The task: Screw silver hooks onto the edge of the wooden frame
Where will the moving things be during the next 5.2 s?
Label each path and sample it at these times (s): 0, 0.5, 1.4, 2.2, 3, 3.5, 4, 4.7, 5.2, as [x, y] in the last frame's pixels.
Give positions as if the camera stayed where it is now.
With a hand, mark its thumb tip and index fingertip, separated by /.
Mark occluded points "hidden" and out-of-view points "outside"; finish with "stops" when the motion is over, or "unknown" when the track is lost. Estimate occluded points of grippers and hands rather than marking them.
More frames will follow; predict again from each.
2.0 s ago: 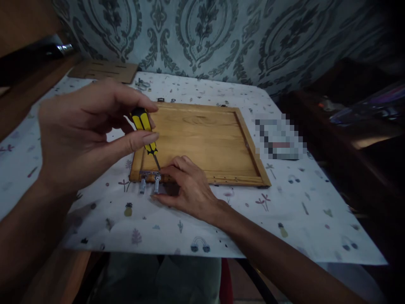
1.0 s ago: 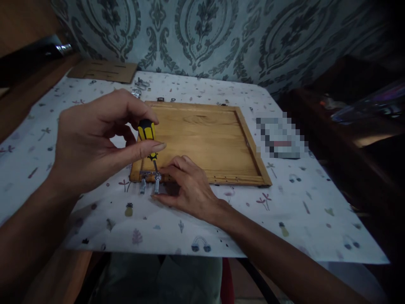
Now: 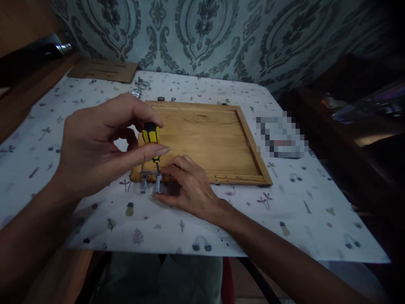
yellow and black screwdriver: [153, 144] [153, 143] [153, 144] [153, 145] [154, 142] [153, 144] [152, 146] [161, 153] [158, 158]
left hand: [164, 142]/[159, 129] [165, 143]/[158, 126] [162, 143]/[164, 128] [160, 153]/[165, 129] [163, 145]/[169, 130] [168, 148]/[175, 135] [176, 119]/[180, 133] [186, 100]/[181, 137] [165, 89]/[163, 139]

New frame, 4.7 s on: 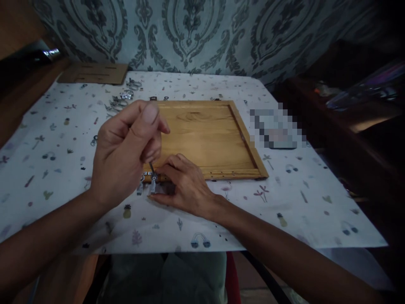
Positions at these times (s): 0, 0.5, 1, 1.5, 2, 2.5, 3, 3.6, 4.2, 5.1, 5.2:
yellow and black screwdriver: [147, 155] [144, 159] [144, 159] [144, 162] [146, 167] [144, 151] [143, 153] [146, 150] [148, 157] [142, 154] [145, 154]
left hand: [166, 100]/[167, 137] [143, 90]/[149, 140] [144, 99]/[151, 139] [164, 107]/[154, 144] [169, 115]/[155, 157] [160, 102]/[161, 128] [165, 113]/[163, 122] [146, 74]/[157, 140] [143, 60]/[130, 160] unknown

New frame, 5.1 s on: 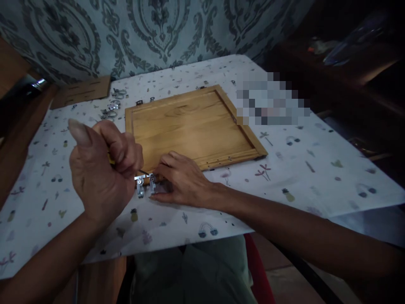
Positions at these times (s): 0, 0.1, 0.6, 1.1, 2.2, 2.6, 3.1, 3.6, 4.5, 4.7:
yellow and black screwdriver: [120, 163] [122, 163] [118, 163] [122, 163] [124, 158] [119, 161] [117, 163] [119, 162] [112, 156] [110, 156]

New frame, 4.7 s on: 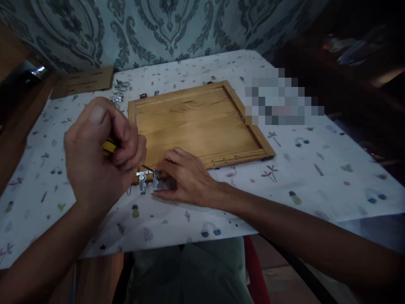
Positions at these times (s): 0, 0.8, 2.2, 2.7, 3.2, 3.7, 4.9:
yellow and black screwdriver: [114, 149] [137, 155] [129, 152] [132, 158] [116, 149] [118, 150] [127, 155]
left hand: [111, 88]/[119, 140] [143, 106]/[158, 130] [150, 119]/[146, 140] [158, 122]/[154, 152] [126, 124]/[132, 134] [131, 112]/[131, 134] [151, 127]/[159, 142]

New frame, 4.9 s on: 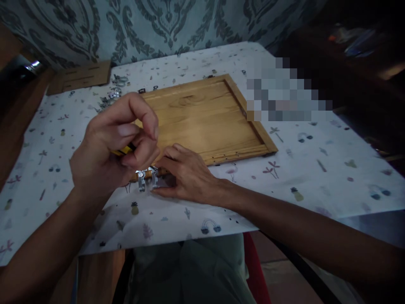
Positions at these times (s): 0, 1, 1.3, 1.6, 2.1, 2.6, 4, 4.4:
yellow and black screwdriver: [123, 151] [114, 146] [116, 146] [118, 147] [130, 145] [132, 158] [134, 156] [87, 144]
left hand: [148, 121]/[157, 137] [132, 119]/[137, 130] [128, 125]/[134, 131] [130, 127]/[144, 129] [142, 112]/[148, 122] [154, 124]/[163, 133] [142, 121]/[150, 128] [96, 109]/[93, 109]

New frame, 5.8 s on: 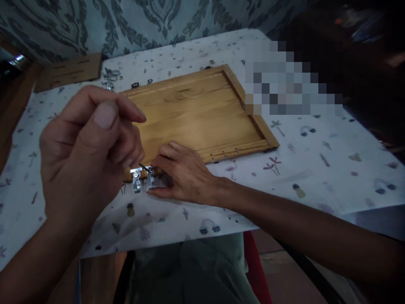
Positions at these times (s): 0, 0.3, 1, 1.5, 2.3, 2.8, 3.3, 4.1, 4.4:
yellow and black screwdriver: [127, 157] [129, 148] [130, 143] [128, 144] [128, 145] [130, 146] [129, 145] [128, 143] [112, 136]
left hand: [126, 116]/[136, 120] [138, 132]/[157, 127] [146, 140]/[156, 127] [143, 136]/[153, 132] [146, 147]/[160, 133] [141, 141]/[155, 132] unknown

